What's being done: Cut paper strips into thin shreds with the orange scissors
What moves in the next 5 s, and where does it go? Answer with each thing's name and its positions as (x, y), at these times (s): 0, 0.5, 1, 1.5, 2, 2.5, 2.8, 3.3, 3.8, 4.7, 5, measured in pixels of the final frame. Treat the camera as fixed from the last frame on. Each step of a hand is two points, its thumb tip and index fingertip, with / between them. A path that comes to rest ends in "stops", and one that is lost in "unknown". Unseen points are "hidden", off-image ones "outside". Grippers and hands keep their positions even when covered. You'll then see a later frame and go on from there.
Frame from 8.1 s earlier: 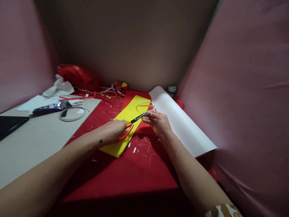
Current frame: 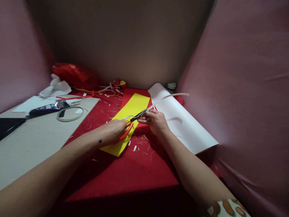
orange and yellow scissors: hidden (132, 120) (120, 99) (123, 106) (124, 104) (124, 104) (125, 106) (126, 111) (121, 111) (131, 107) (134, 106)
long white and yellow paper strip: (154, 105) (153, 105) (150, 107) (150, 107) (149, 107) (148, 106) (150, 105) (154, 105) (152, 109) (151, 108) (153, 105)
right hand: (145, 112)/(148, 114) (144, 114)/(144, 114) (149, 109)/(150, 110) (152, 109)/(152, 109) (150, 112)/(150, 106) (149, 118)/(146, 108) (151, 107)/(148, 103) (155, 105)/(154, 104) (162, 104)/(159, 103) (157, 106)/(154, 103) (152, 107)/(149, 107)

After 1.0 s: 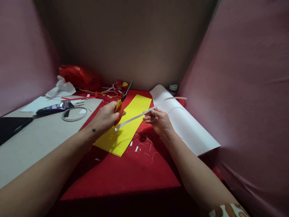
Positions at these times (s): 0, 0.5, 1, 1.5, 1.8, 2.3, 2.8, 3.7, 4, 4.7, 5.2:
orange and yellow scissors: (122, 100) (126, 107) (126, 105) (127, 105) (127, 107) (128, 112) (123, 112) (133, 108) (136, 107) (130, 104) (133, 120)
left hand: (125, 114)/(122, 113) (129, 123)/(125, 118) (131, 122)/(126, 118) (129, 122)/(126, 117) (129, 123)/(126, 119) (128, 127)/(126, 123) (123, 128)/(121, 125) unknown
right hand: (151, 111)/(152, 111) (154, 110)/(154, 110) (152, 113)/(152, 107) (151, 119)/(148, 109) (152, 108)/(150, 104) (156, 106)/(156, 105) (163, 105)/(161, 104) (159, 107)/(155, 105) (153, 108)/(151, 108) (149, 112)/(150, 112) (149, 112)/(151, 112)

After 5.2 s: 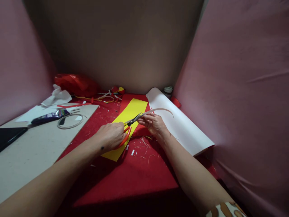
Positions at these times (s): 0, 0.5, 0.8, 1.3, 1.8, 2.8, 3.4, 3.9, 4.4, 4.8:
orange and yellow scissors: (128, 124) (128, 124) (128, 124) (128, 125) (127, 126) (128, 126) (123, 115) (126, 115) (124, 116) (120, 115)
long white and yellow paper strip: (149, 112) (149, 112) (149, 112) (149, 112) (148, 113) (148, 114) (144, 115) (145, 114) (144, 115) (141, 114)
left hand: (127, 129)/(121, 132) (127, 130)/(122, 131) (126, 130)/(121, 131) (127, 129)/(121, 131) (121, 132)/(119, 133) (123, 132)/(120, 134) (123, 124)/(119, 127) (128, 124)/(124, 127) (125, 125)/(120, 126) (121, 126)/(117, 125)
right hand: (143, 116)/(145, 115) (143, 117)/(145, 116) (143, 117)/(146, 116) (143, 117)/(147, 117) (142, 117)/(145, 118) (139, 119)/(140, 119) (142, 119)/(142, 118) (143, 116)/(142, 117) (151, 110)/(147, 111) (155, 110)/(152, 109)

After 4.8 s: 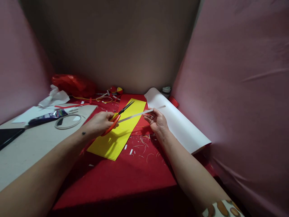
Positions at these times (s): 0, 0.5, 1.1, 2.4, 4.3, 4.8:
orange and yellow scissors: (118, 115) (115, 112) (112, 111) (119, 110) (104, 102) (107, 103)
long white and yellow paper strip: (139, 114) (136, 114) (134, 114) (139, 115) (143, 111) (131, 109)
left hand: (119, 125)/(115, 125) (115, 124)/(111, 124) (114, 122)/(109, 122) (122, 122)/(120, 120) (101, 115)/(100, 113) (103, 113)/(99, 114)
right hand: (153, 109)/(150, 109) (155, 109)/(154, 107) (157, 110)/(154, 107) (142, 114)/(140, 114) (152, 112)/(149, 110) (141, 110)/(138, 109)

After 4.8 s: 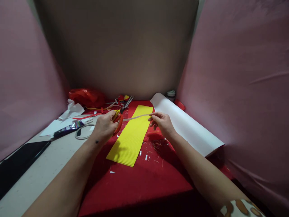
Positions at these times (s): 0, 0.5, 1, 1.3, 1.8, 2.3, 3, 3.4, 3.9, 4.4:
orange and yellow scissors: (121, 112) (118, 109) (118, 109) (136, 121) (131, 121) (137, 126) (138, 129) stops
long white and yellow paper strip: (142, 116) (138, 115) (158, 100) (148, 119) (148, 123) (151, 120) (154, 116) stops
left hand: (119, 122)/(115, 123) (115, 117)/(113, 118) (127, 115)/(128, 118) (143, 131)/(140, 130) (132, 130)/(131, 130) (139, 133)/(134, 138) (138, 135)/(132, 138) (138, 135)/(132, 138) (137, 136)/(134, 138) (135, 138)/(133, 142)
right hand: (151, 116)/(148, 116) (146, 113)/(143, 114) (163, 90)/(159, 89) (156, 108)/(154, 107) (153, 118)/(154, 118) (151, 120)/(152, 120) stops

